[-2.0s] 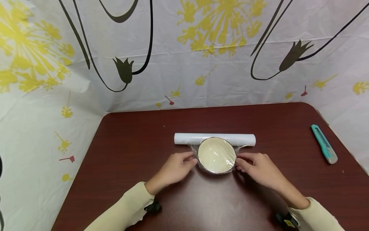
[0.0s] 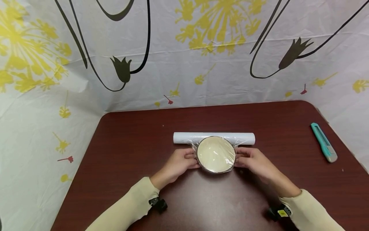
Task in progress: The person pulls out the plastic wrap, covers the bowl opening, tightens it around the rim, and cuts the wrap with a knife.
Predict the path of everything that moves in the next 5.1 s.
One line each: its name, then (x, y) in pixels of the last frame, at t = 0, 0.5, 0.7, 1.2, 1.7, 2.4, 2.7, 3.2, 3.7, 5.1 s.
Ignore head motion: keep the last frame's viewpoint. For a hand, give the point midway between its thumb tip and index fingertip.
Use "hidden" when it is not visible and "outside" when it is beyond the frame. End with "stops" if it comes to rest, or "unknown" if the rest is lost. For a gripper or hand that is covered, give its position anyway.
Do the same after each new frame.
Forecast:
right hand: (235, 156) (235, 159) (236, 159) (237, 158) (239, 153) (235, 152) (235, 152) (239, 150) (237, 151) (241, 149)

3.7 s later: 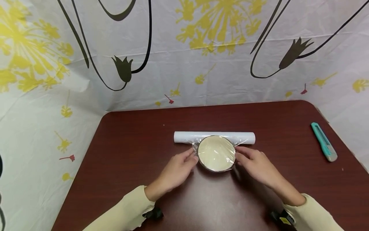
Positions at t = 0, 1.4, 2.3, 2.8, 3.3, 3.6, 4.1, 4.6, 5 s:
cream ceramic bowl: (217, 153) (217, 153) (217, 153) (216, 153) (216, 154) (216, 153) (213, 152) (210, 147) (206, 143)
white roll of plastic wrap: (214, 134) (214, 134) (215, 134) (214, 134) (215, 134) (215, 134) (219, 134) (221, 134) (225, 133)
left hand: (200, 152) (200, 156) (204, 158) (205, 156) (206, 156) (205, 155) (202, 151) (199, 144) (196, 136)
right hand: (237, 150) (242, 148) (249, 133) (248, 135) (248, 135) (249, 136) (252, 139) (253, 146) (251, 149)

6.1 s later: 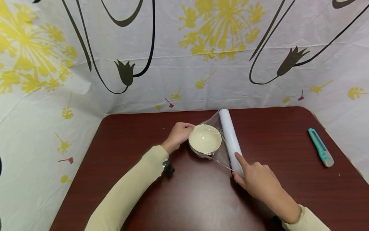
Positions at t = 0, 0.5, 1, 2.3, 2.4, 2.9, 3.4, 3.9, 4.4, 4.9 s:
white roll of plastic wrap: (231, 140) (233, 143) (233, 144) (235, 144) (236, 144) (238, 143) (239, 144) (242, 144) stops
left hand: (198, 127) (199, 126) (195, 133) stops
right hand: (238, 163) (236, 167) (238, 162) (244, 161) (245, 163) (249, 163) (247, 163) (251, 161) (251, 164) (253, 164)

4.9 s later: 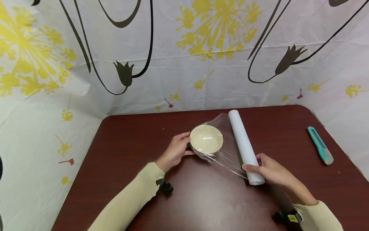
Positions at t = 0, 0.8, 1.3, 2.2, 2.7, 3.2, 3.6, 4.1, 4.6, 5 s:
white roll of plastic wrap: (244, 143) (246, 144) (248, 144) (249, 144) (250, 143) (250, 143) (251, 143) (254, 143) stops
right hand: (252, 163) (253, 162) (256, 162) (261, 159) (262, 158) (256, 152) (262, 151) (266, 153) (263, 150) (264, 150)

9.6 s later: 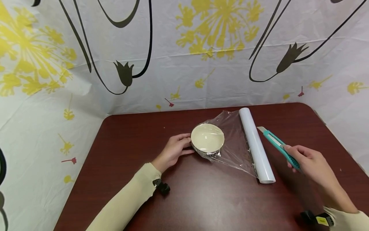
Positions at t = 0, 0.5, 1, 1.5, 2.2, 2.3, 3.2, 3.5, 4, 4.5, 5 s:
teal utility knife: (281, 148) (279, 147) (274, 144) (267, 136) (256, 129) (256, 129) (250, 126) stops
left hand: (195, 137) (197, 129) (205, 117) (224, 108) (234, 109) stops
right hand: (289, 153) (287, 152) (280, 144) (271, 134) (261, 128) (260, 127) (254, 125) stops

